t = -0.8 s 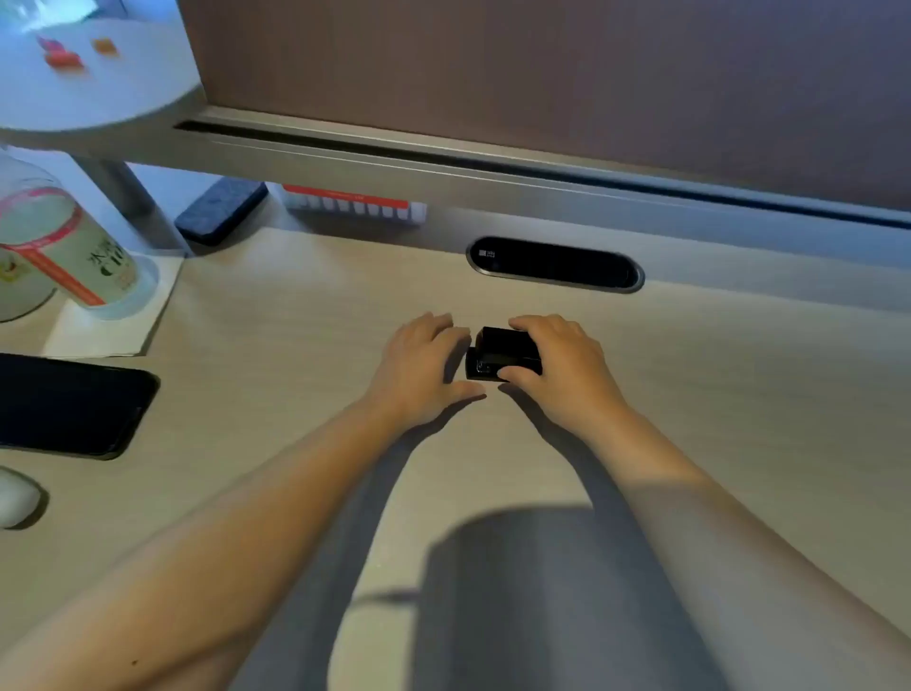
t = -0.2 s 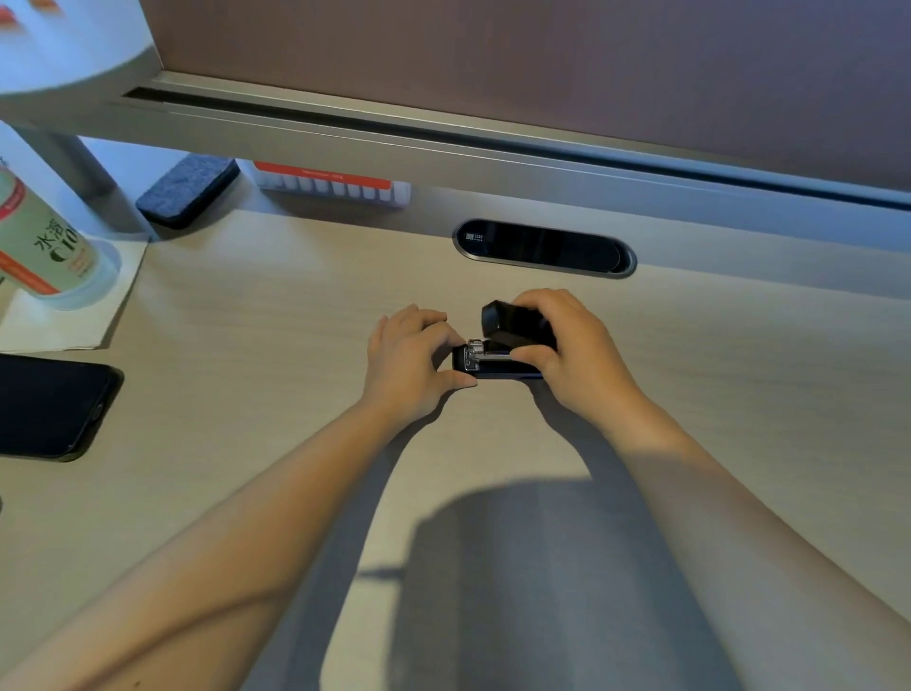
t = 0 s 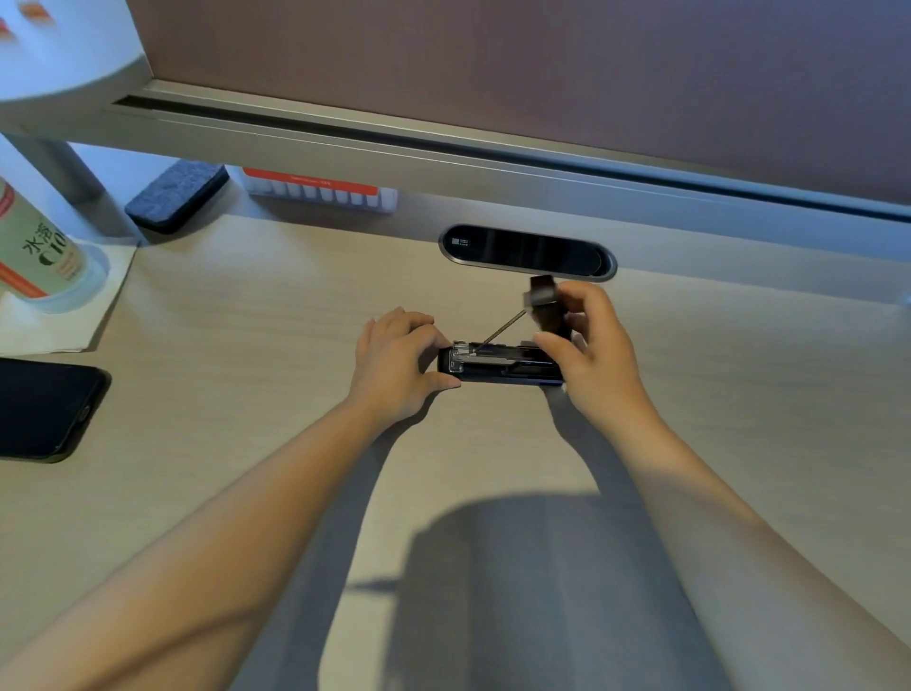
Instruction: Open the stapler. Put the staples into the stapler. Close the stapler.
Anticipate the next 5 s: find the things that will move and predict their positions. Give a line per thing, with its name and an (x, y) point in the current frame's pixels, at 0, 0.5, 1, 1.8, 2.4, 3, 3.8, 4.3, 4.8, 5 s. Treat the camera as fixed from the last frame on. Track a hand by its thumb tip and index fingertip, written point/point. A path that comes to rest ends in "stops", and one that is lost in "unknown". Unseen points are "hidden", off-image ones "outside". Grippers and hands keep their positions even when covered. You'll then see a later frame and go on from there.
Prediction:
black stapler: (507, 359) (529, 367) (573, 426) (588, 662) outside outside outside outside outside outside
silver strip of staples: hidden (697, 599) (678, 658) outside outside outside hidden hidden hidden hidden
left hand: (456, 377)/(445, 346) (453, 386)/(439, 357) (495, 448)/(479, 419) (502, 687)/(484, 635) outside/(483, 676) outside/(482, 684) outside/(420, 639) outside/(423, 637) outside/(437, 644) outside/(438, 645)
right hand: (533, 328)/(538, 288) (635, 346)/(638, 339) (640, 533)/(679, 480) outside outside outside outside outside outside outside/(501, 668)

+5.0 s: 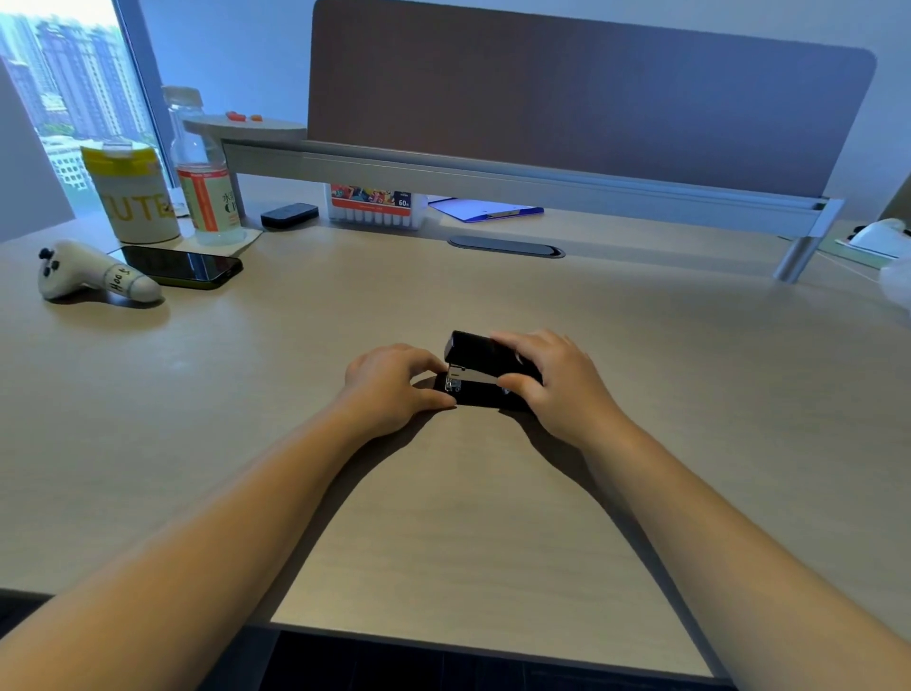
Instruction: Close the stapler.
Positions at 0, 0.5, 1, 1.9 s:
black stapler: (494, 375) (504, 377) (506, 376) (504, 273)
left hand: (454, 390)/(449, 363) (465, 397)/(471, 321) (457, 393)/(443, 311) (474, 281)/(464, 269)
right hand: (500, 363)/(488, 321) (526, 397)/(540, 355) (539, 403)/(551, 351) (528, 287)/(535, 264)

